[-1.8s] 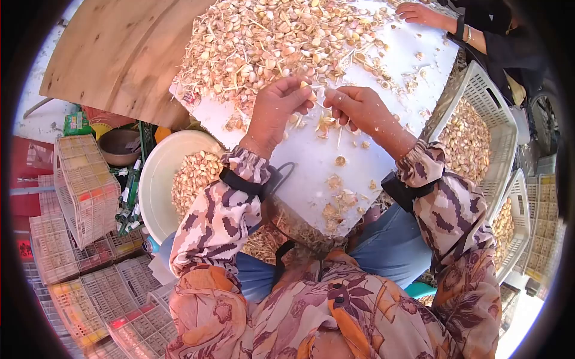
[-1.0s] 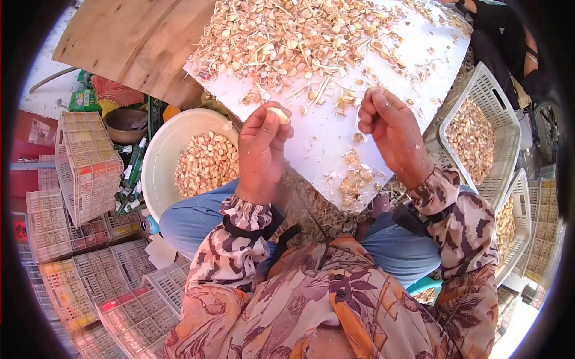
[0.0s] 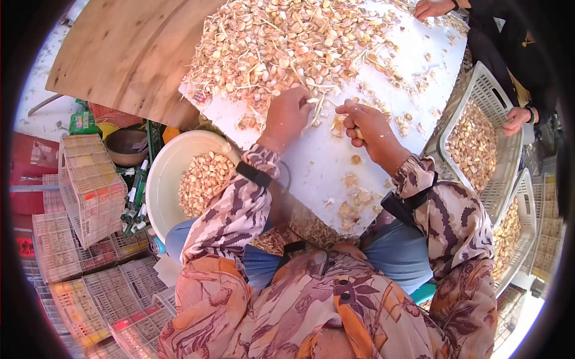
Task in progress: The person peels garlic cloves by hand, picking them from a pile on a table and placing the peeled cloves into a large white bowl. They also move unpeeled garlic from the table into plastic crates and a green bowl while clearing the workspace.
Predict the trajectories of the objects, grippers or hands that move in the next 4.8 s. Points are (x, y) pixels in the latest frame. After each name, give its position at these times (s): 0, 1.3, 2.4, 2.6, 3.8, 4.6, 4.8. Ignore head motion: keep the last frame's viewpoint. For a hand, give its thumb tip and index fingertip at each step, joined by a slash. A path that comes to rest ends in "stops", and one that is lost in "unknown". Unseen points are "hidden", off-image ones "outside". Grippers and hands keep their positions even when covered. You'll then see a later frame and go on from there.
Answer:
handful of pale garlic cloves: (359, 134) hidden (411, 118) (413, 115) (413, 115) (406, 93) (408, 93)
small pale garlic clove: hidden hidden hidden hidden hidden (386, 55) (403, 63)
left hand: (310, 105)/(306, 100) (278, 90)/(279, 85) (322, 66)/(322, 47) (318, 53)/(315, 46) (385, 80)/(383, 71) (383, 54)/(380, 50) (405, 71)/(407, 62)
right hand: (347, 107)/(341, 115) (360, 115)/(359, 122) (406, 93)/(399, 95) (410, 88)/(403, 88) (413, 80)/(401, 94) (405, 69)/(395, 72) (407, 66)/(400, 74)

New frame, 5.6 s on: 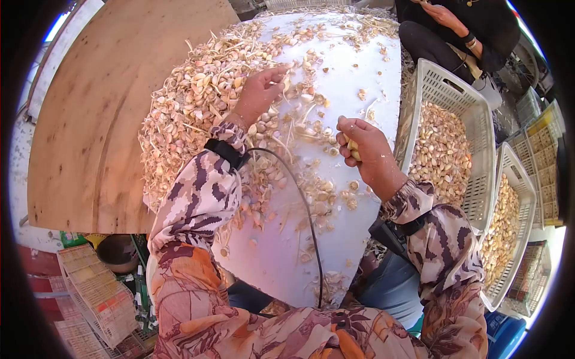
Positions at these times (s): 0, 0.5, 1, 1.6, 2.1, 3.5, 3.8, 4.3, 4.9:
handful of pale garlic cloves: (354, 150) (334, 172) (312, 194) (304, 218) (296, 239) hidden hidden hidden hidden
plump garlic clove: hidden (263, 187) (307, 191) (298, 219) (291, 243) hidden hidden hidden hidden
white garlic clove: hidden hidden hidden (254, 195) outside hidden hidden hidden hidden
left hand: (282, 88)/(284, 75) (249, 186)/(259, 179) (249, 126)/(247, 119) (247, 203)/(255, 191) outside (489, 319)/(511, 300) (325, 298)/(328, 291) (255, 210)/(252, 200) outside
right hand: (343, 122)/(337, 127) (280, 192)/(279, 187) (305, 163)/(298, 168) (259, 202)/(259, 193) (295, 209)/(269, 220) (501, 270)/(510, 257) (510, 221)/(506, 207) (290, 191)/(286, 184) (277, 207)/(276, 203)

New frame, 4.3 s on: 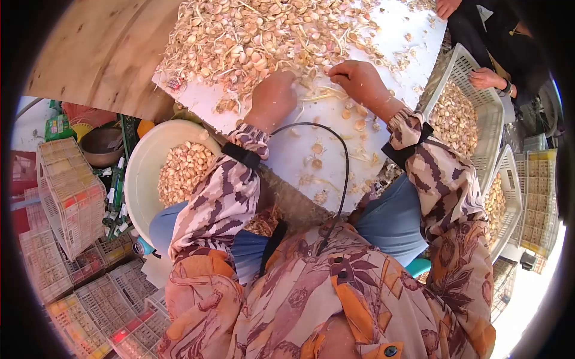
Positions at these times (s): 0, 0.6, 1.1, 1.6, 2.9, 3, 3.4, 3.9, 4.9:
handful of small garlic cloves: hidden (191, 227) hidden hidden (281, 137) (290, 133) (296, 131) hidden hidden
left hand: (290, 88)/(289, 79) (189, 236)/(187, 221) (273, 113)/(272, 106) (298, 128)/(298, 122) (267, 115)/(278, 124) (273, 111)/(285, 123) (279, 110)/(296, 115) (255, 82)/(256, 82) (305, 328)/(343, 312)
right hand: (334, 77)/(331, 72) (313, 92)/(313, 89) (306, 94)/(302, 88) (313, 89)/(309, 85) (357, 72)/(356, 68) (342, 75)/(343, 71) (325, 87)/(318, 80) (306, 112)/(294, 102) (406, 77)/(399, 78)

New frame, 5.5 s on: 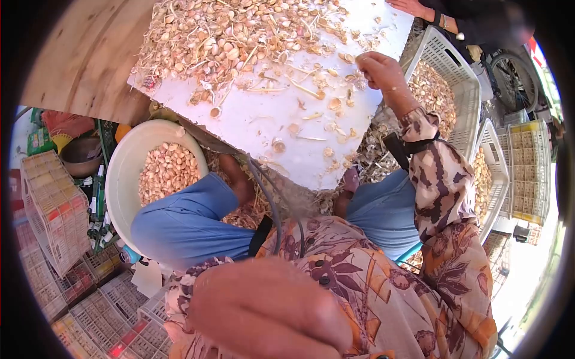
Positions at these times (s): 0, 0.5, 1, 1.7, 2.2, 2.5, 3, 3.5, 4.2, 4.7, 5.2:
handful of small garlic cloves: hidden hidden hidden hidden (260, 116) (159, 142) hidden hidden hidden hidden hidden
large yellowish garlic clove: hidden hidden hidden hidden hidden hidden (242, 34) (296, 76) (307, 92) (326, 108) (464, 216)
left hand: outside/(316, 348) outside/(345, 341) (247, 111)/(265, 111) (271, 80)/(270, 79) (250, 100)/(260, 103) (140, 128)/(150, 123) (167, 82)/(176, 78) (291, 75)/(302, 72) (307, 100)/(300, 88) (325, 121)/(325, 93) (395, 225)/(417, 200)
right hand: (360, 62)/(357, 65) (333, 70)/(335, 65) (299, 60)/(292, 68) (316, 54)/(310, 58) (257, 73)/(252, 77) (156, 106)/(154, 102) (247, 46)/(242, 38) (310, 74)/(311, 80) (316, 94)/(305, 88) (343, 115)/(332, 99) (454, 259)/(443, 250)

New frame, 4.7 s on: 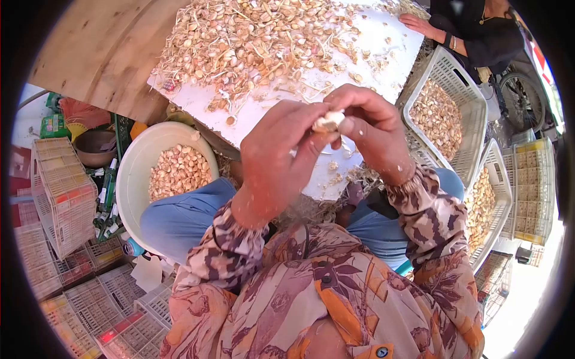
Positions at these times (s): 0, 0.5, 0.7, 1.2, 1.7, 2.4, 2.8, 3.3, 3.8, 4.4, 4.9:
large yellowish garlic clove: (328, 122) (431, 209) (327, 112) (369, 80) hidden hidden hidden hidden hidden hidden hidden
handful of garlic cloves: hidden hidden hidden hidden (344, 96) (389, 78) (389, 79) (380, 92) (399, 83) (392, 83) (387, 85)
white garlic clove: hidden hidden hidden hidden hidden hidden hidden hidden (354, 42) (419, 115) (431, 86)
left hand: (326, 134)/(327, 109) (371, 216)/(385, 191) (315, 118)/(317, 100) (315, 59)/(318, 57) (330, 67)/(332, 66) (354, 34)/(353, 33) (352, 52)/(353, 48) (360, 62)/(359, 58) (352, 48)/(357, 38) (391, 88)/(403, 91) (414, 75)/(418, 70)
right hand: (342, 129)/(334, 115) (424, 248)/(412, 238) (340, 111)/(329, 100) (371, 59)/(364, 66) (338, 79)/(337, 85) (394, 62)/(382, 63) (389, 59)/(384, 61) (376, 72)/(373, 75) (399, 67)/(396, 69) (390, 66)/(384, 66) (402, 63)/(381, 63)

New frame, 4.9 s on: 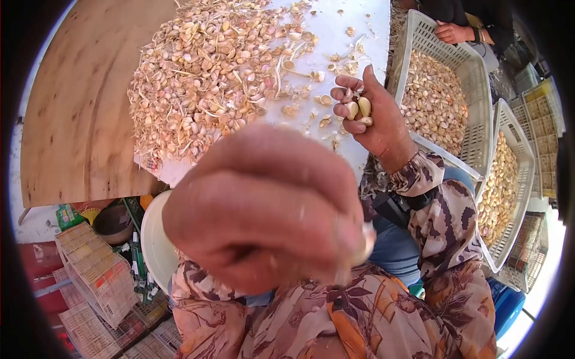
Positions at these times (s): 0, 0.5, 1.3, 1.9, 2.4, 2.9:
handful of garlic cloves: (358, 108) (381, 98) (346, 104) (318, 129) (234, 217) (260, 251)
left hand: (336, 218)/(340, 215) (317, 96)/(319, 89) (276, 125)/(277, 118) unknown
right hand: (368, 70)/(341, 81) (377, 70)/(372, 78) (363, 71)/(327, 78) (337, 92)/(296, 102) (240, 180)/(208, 196) (239, 218)/(214, 233)

